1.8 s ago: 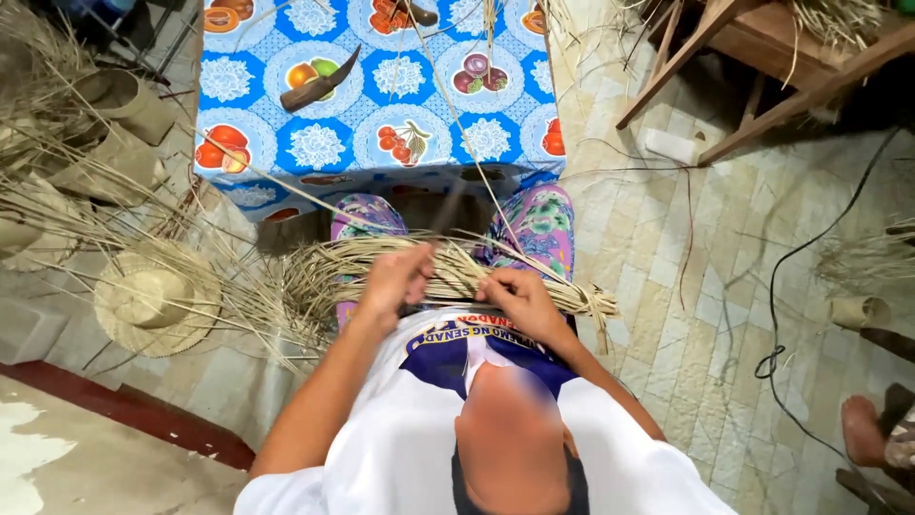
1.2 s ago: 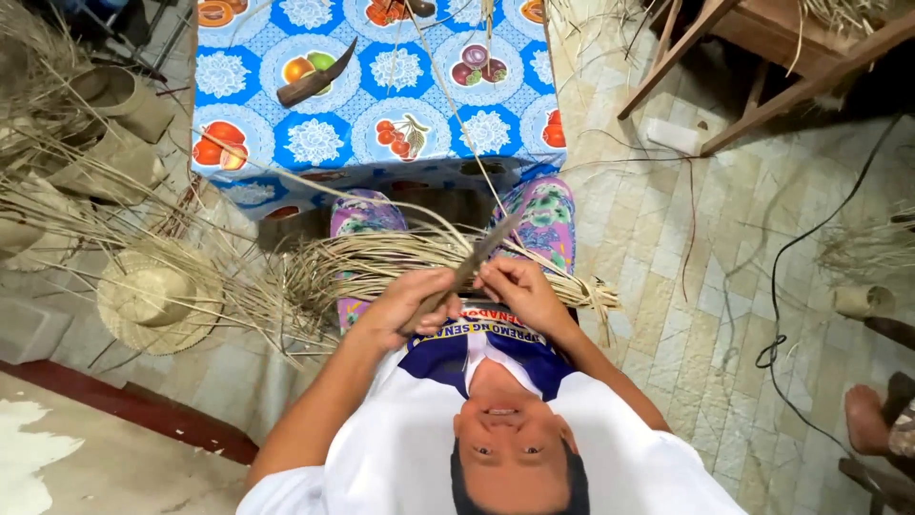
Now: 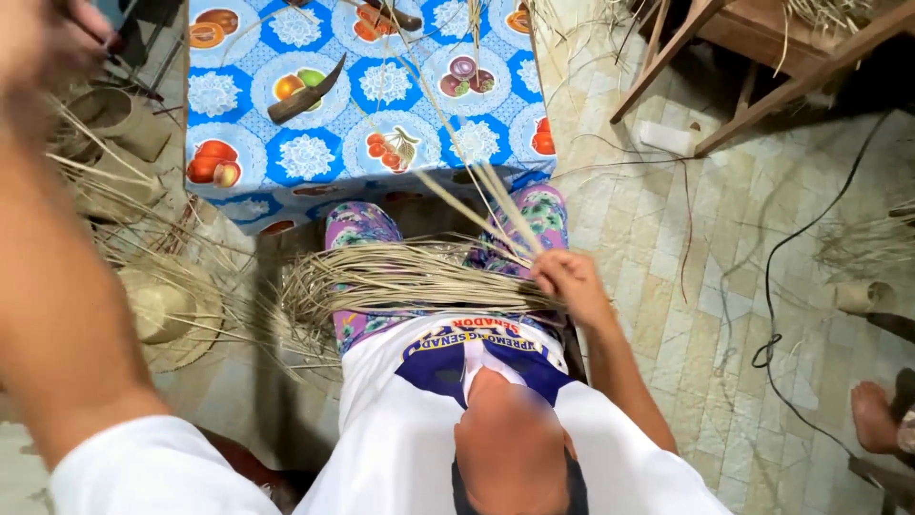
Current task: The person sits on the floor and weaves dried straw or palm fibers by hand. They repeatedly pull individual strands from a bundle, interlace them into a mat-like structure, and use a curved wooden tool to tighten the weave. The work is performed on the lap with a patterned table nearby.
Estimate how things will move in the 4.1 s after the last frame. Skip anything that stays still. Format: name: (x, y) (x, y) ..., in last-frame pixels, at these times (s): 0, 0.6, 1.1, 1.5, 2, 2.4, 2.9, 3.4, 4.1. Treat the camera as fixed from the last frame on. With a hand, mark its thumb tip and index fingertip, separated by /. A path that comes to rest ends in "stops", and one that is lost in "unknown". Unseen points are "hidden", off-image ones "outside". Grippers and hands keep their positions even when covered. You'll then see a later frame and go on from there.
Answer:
long narrow knife: hidden (488, 251) (349, 169) (469, 222) (480, 243) (316, 88) (481, 243) (479, 233) (333, 178)
small bunch of split palm strands: (465, 157) (412, 213) (512, 239) (481, 246) (440, 238) (418, 180) (462, 184) (428, 190) (427, 209)
right hand: (541, 259)/(532, 274) (510, 285)/(510, 309) (688, 302)/(683, 324) (645, 258)/(651, 236) (486, 261)/(482, 269) (528, 275)/(524, 285) (513, 249)/(509, 258) (502, 259)/(498, 267) (528, 269)/(523, 278)

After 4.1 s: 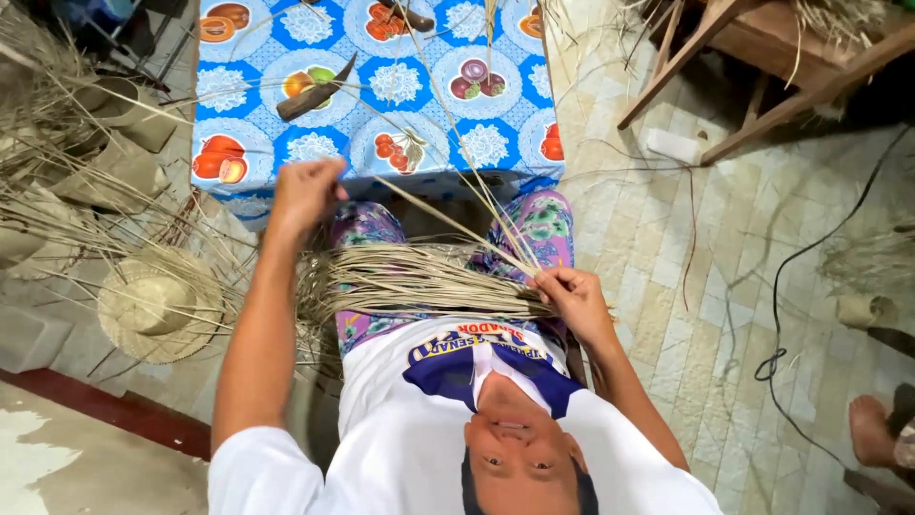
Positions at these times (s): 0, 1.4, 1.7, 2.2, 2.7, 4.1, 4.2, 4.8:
long narrow knife: (343, 177) (311, 127) (349, 187) (512, 278) (384, 150) (351, 123) (311, 108) (463, 305)
small bunch of split palm strands: (436, 212) (419, 220) (436, 218) (439, 211) (426, 221) (424, 221) (421, 223) (461, 196)
left hand: (341, 161)/(348, 178) (315, 136)/(309, 131) (336, 183)/(340, 187) (491, 297)/(496, 281) (374, 153)/(374, 151) (343, 140)/(336, 136) (309, 121)/(300, 116) (440, 312)/(454, 292)
right hand: (536, 275)/(530, 284) (537, 311)/(533, 322) (528, 298)/(525, 309) (498, 294)/(493, 305) (511, 318)/(508, 330) (520, 313)/(516, 325) (526, 317)/(522, 328) (540, 261)/(531, 266)

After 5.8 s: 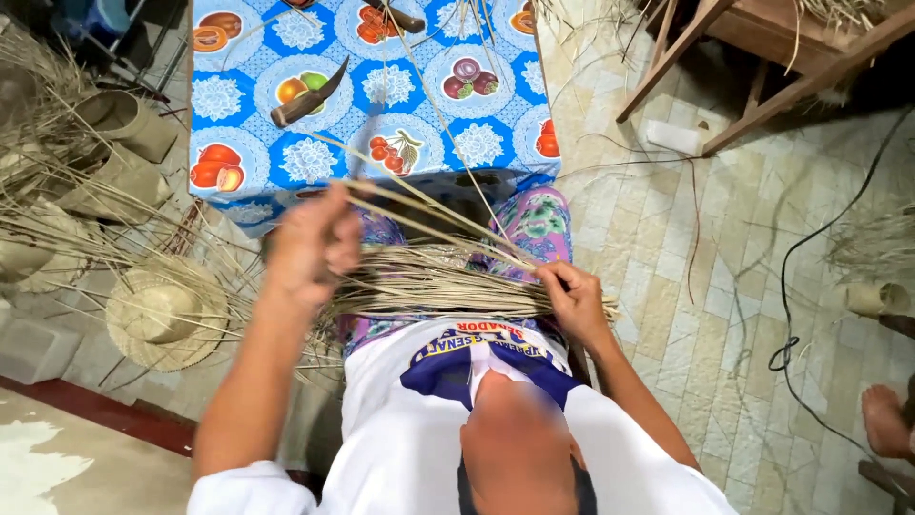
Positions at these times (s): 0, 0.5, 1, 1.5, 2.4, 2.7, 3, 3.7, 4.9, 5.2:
long narrow knife: (357, 160) (449, 256) (506, 262) (298, 150) (501, 269) (473, 260) (328, 114) (505, 266) (471, 312) (461, 325)
small bunch of split palm strands: (429, 209) (427, 210) (417, 263) (404, 221) (393, 288) (394, 278) (401, 227) (412, 269) (459, 204) (473, 201)
left hand: (341, 174)/(350, 210) (437, 257)/(448, 262) (497, 269)/(484, 296) (293, 144)/(313, 160) (487, 283)/(479, 298) (465, 254)/(463, 275) (313, 128)/(335, 139) (485, 264)/(475, 292) (390, 249)/(394, 258) (447, 338)/(470, 298)
right hand: (537, 269)/(530, 277) (516, 266)/(507, 277) (495, 280)/(492, 293) (530, 289)/(524, 301) (488, 292)/(489, 307) (494, 297)/(492, 308) (524, 293)/(519, 305) (503, 286)/(500, 298) (553, 264)/(545, 270) (531, 267)/(525, 273)

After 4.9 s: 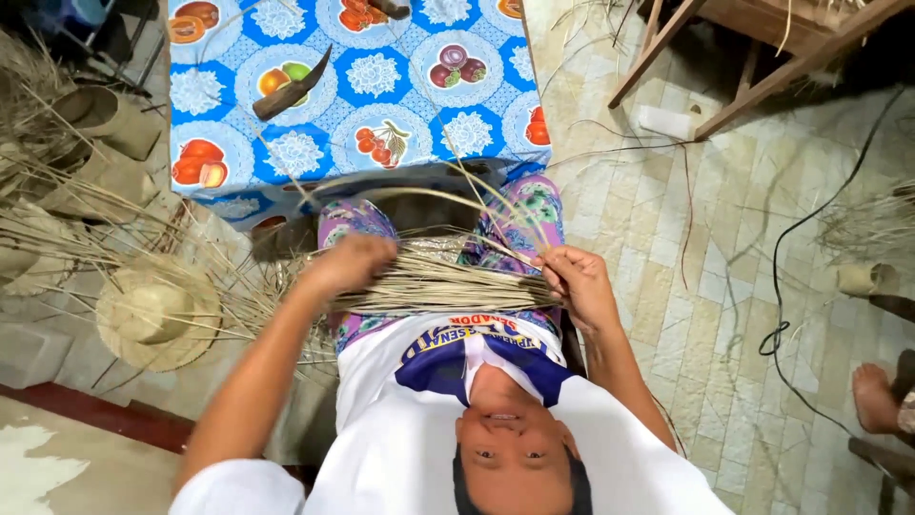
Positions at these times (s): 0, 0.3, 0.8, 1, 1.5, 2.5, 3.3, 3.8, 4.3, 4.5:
long narrow knife: (464, 304) (454, 318) (492, 262) (482, 251) (276, 145) (457, 252) (458, 267) (459, 250) (234, 136) (271, 156)
small bunch of split palm strands: (450, 195) (464, 191) (427, 225) (418, 223) (410, 223) (414, 225) (420, 246) (422, 238) (409, 219) (440, 214)
left hand: (381, 242)/(386, 251) (440, 331)/(463, 290) (471, 292)/(478, 265) (463, 283)/(464, 259) (297, 171)/(290, 159) (446, 266)/(447, 247) (448, 280)/(452, 259) (451, 265)/(451, 248) (247, 142)/(233, 131) (304, 183)/(312, 197)
right hand: (546, 253)/(538, 260) (524, 257)/(518, 263) (490, 269)/(485, 283) (485, 272)/(481, 284) (528, 276)/(524, 289) (488, 279)/(483, 294) (480, 280)/(474, 292) (481, 283)/(474, 295) (531, 281)/(527, 293) (533, 261)/(525, 270)

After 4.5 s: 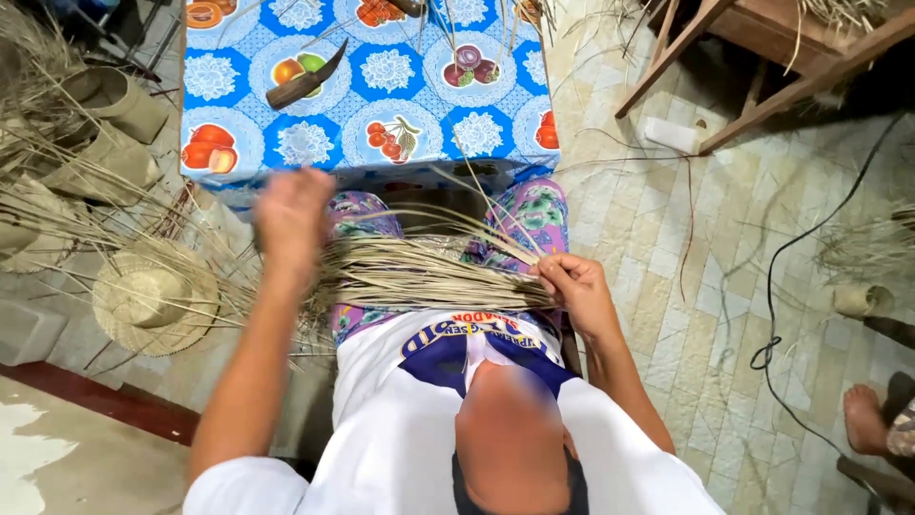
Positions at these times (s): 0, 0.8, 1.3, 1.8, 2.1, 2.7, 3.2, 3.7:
long narrow knife: (287, 145) (441, 236) (351, 196) (298, 190) (316, 175) (366, 176) (355, 174) (465, 220)
small bunch of split palm strands: (450, 212) (418, 237) (436, 246) (463, 246) (488, 241) (471, 238) (435, 225) (428, 213)
left hand: (319, 173)/(326, 189) (474, 246)/(466, 277) (391, 210)/(399, 208) (345, 198)/(354, 192) (364, 190)/(374, 186) (409, 195)/(413, 193) (402, 195)/(406, 197) (451, 239)/(466, 249)
right hand: (541, 263)/(533, 272) (482, 276)/(480, 292) (534, 301)/(527, 311) (617, 303)/(613, 319) (643, 302)/(638, 320) (563, 236)/(563, 210) (459, 240)/(452, 244) (469, 234)/(463, 251)

